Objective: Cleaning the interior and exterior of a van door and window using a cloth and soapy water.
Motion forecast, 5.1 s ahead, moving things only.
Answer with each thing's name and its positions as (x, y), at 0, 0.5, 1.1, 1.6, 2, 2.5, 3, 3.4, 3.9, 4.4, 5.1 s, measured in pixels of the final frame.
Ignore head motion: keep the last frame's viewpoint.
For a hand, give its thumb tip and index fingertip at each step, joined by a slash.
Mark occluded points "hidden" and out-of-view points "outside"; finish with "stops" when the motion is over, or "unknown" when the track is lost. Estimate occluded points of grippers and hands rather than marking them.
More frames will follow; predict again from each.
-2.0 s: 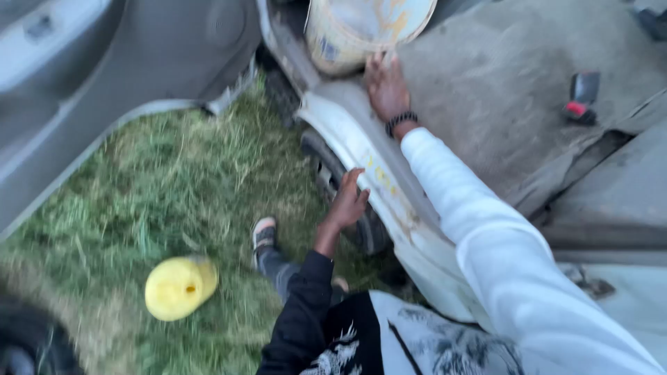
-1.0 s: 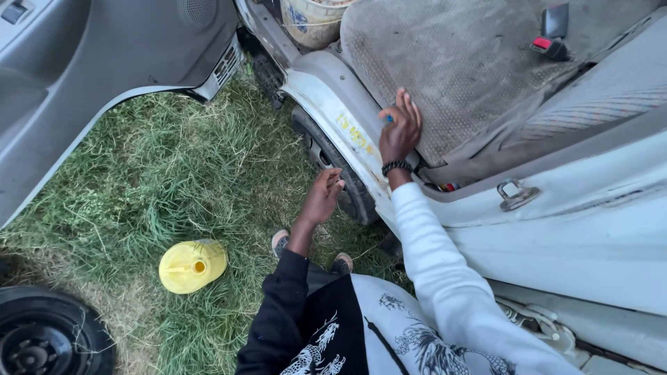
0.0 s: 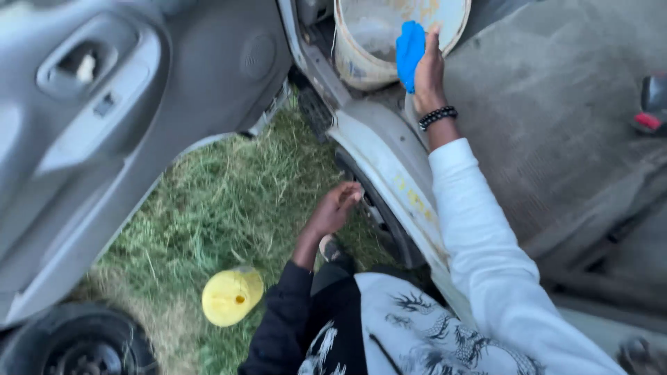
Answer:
blue cloth: (411, 55) (393, 29) (352, 73) (356, 93) (360, 89) (366, 82) (392, 12) outside (419, 1) (413, 18) (408, 15)
left hand: (359, 196)/(360, 186) (372, 127)/(374, 117) (389, 75)/(389, 67) (364, 92)/(376, 76) (367, 93)/(378, 79) (357, 94)/(369, 83) (391, 46)/(366, 30) outside outside/(411, 10) outside/(395, 2) (396, 25)/(400, 38)
right hand: (438, 33)/(418, 29) (392, 6)/(391, 0) (361, 89)/(353, 83) (370, 86)/(370, 85) (357, 81)/(361, 78) (375, 73)/(366, 72) (400, 1)/outside outside outside (414, 4)/(411, 2) outside/(413, 1)

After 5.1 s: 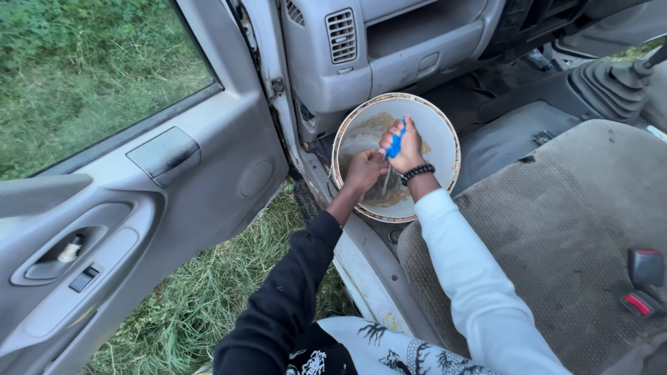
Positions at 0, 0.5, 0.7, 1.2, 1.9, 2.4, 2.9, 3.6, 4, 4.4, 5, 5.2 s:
blue cloth: (396, 142) (395, 131) (393, 131) (376, 133) (56, 128) (3, 133) outside outside outside outside (3, 98) outside
van door with gray inner panel and window: (94, 203) (94, 203) (94, 203) (94, 203) (94, 203) (44, 212) (49, 208) (58, 191) (48, 197) (90, 180) (52, 191) (61, 191)
left hand: (383, 149)/(388, 159) (386, 161)/(393, 153) (374, 161)/(375, 157) (354, 171)/(352, 164) (60, 215)/(31, 207) outside outside outside outside outside outside outside
right hand: (408, 113)/(400, 131) (403, 111)/(394, 128) (403, 113)/(392, 129) (395, 120)/(381, 113) (47, 125)/(51, 110) outside/(5, 126) outside outside outside outside outside/(19, 83) outside

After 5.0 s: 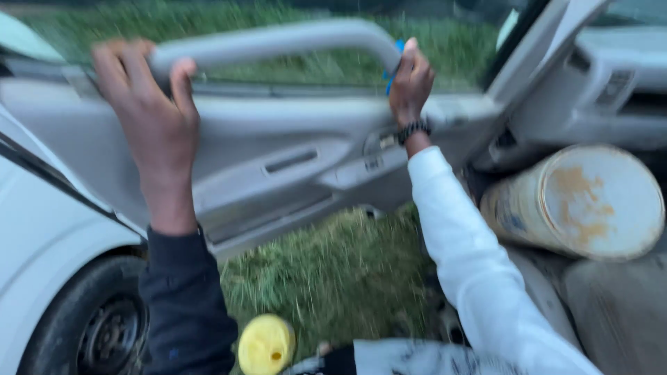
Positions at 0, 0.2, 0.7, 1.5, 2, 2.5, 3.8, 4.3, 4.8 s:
blue cloth: (396, 60) (385, 43) (403, 78) (374, 80) (367, 51) (422, 112) (444, 124) (444, 120) (494, 92)
van door with gray inner panel and window: (292, 125) (299, 124) (299, 129) (283, 129) (297, 125) (288, 133) (325, 133) (318, 124) (325, 124)
left hand: (192, 76)/(159, 65) (197, 71)/(167, 60) (188, 79)/(159, 63) (306, 48)/(292, 19) (309, 36)/(299, 17) (416, 118)/(415, 100) (432, 114)/(424, 112) (427, 105)/(420, 106) (437, 113)/(422, 113)
right hand: (411, 44)/(402, 56) (400, 27)/(394, 42) (416, 62)/(405, 70) (359, 75)/(387, 36) (359, 53)/(361, 21) (416, 116)/(423, 103) (448, 131)/(445, 111) (443, 133)/(450, 112) (504, 92)/(542, 65)

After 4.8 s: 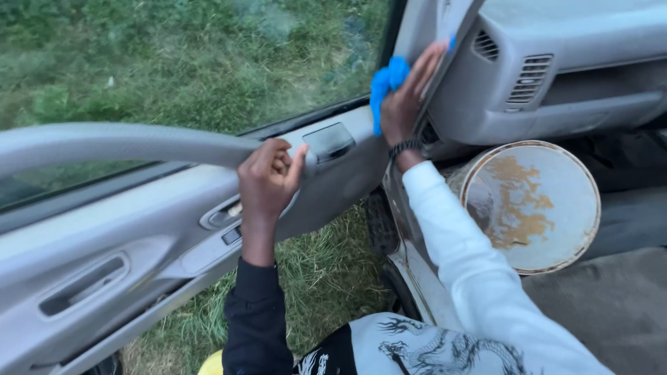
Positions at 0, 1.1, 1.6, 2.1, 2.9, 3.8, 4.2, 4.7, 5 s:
blue cloth: (389, 85) (317, 157) (362, 118) (391, 134) (311, 131) (231, 130) outside (180, 150) outside
van door with gray inner panel and window: (135, 214) (140, 217) (123, 218) (155, 215) (133, 218) (71, 262) (55, 239) (56, 218) (72, 219)
left hand: (305, 147)/(287, 150) (286, 148)/(279, 148) (280, 151)/(277, 152) (268, 145)/(266, 152) (274, 144)/(270, 150) (214, 217)/(192, 203) (60, 288)/(44, 287) (89, 274)/(67, 275) (102, 280)/(77, 267)
right hand: (403, 81)/(434, 47) (316, 160)/(310, 143) (375, 122)/(366, 110) (390, 138)/(389, 122) (325, 147)/(321, 127) (228, 168)/(218, 130) (22, 247)/outside (179, 172)/(169, 153) (0, 256)/outside

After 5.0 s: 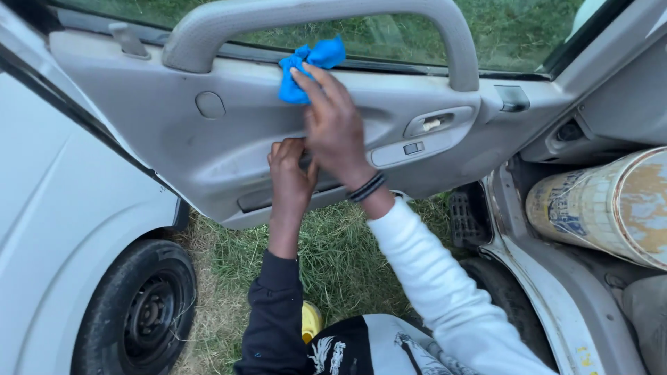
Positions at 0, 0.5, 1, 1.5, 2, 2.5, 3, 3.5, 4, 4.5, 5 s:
blue cloth: (308, 69) (420, 75) (257, 56) (257, 62) (167, 10) (138, 14) (180, 5) outside (189, 21) (209, 109) (259, 134)
van door with gray inner panel and window: (323, 104) (318, 102) (326, 99) (329, 89) (335, 84) (261, 89) (327, 88) (339, 83) (317, 91) (291, 103) (283, 101)
left hand: (318, 160)/(310, 143) (322, 154)/(311, 151) (317, 155)/(305, 144) (313, 143)/(295, 120) (200, 134)/(186, 129) (122, 114)/(78, 74) (188, 44)/outside (193, 40)/outside (170, 86)/(87, 7) (118, 67)/(86, 10) (158, 79)/(57, 32)
right hand: (309, 104)/(304, 73) (414, 88)/(425, 80) (265, 97)/(243, 64) (265, 109)/(244, 73) (176, 43)/outside (159, 80)/(117, 34) (176, 3)/outside (234, 3)/outside (195, 77)/(165, 34) (206, 132)/(165, 114) (276, 148)/(251, 128)

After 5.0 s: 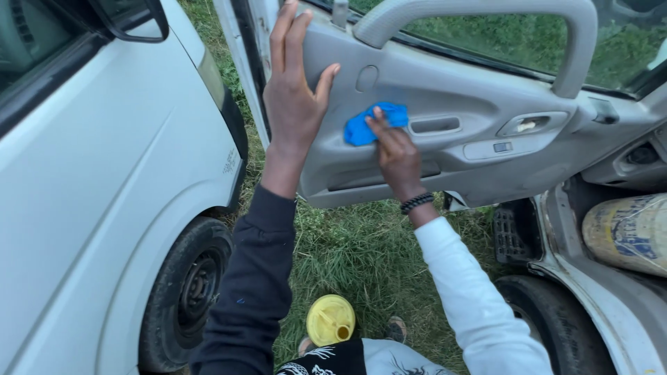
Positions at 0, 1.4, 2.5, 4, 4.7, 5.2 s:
blue cloth: (375, 123) (400, 129) (386, 73) (369, 77) (440, 126) (418, 137)
van door with gray inner panel and window: (443, 89) (445, 94) (439, 95) (428, 102) (435, 98) (446, 104)
left hand: (337, 64)/(307, 20) (325, 76)/(301, 33) (316, 110)/(287, 72) (322, 161)/(319, 139) (406, 132)/(398, 133) (396, 121)/(390, 136)
right hand: (385, 137)/(371, 117) (396, 138)/(391, 130) (383, 65)/(394, 58) (369, 102)/(356, 67) (439, 140)/(437, 120) (419, 154)/(411, 140)

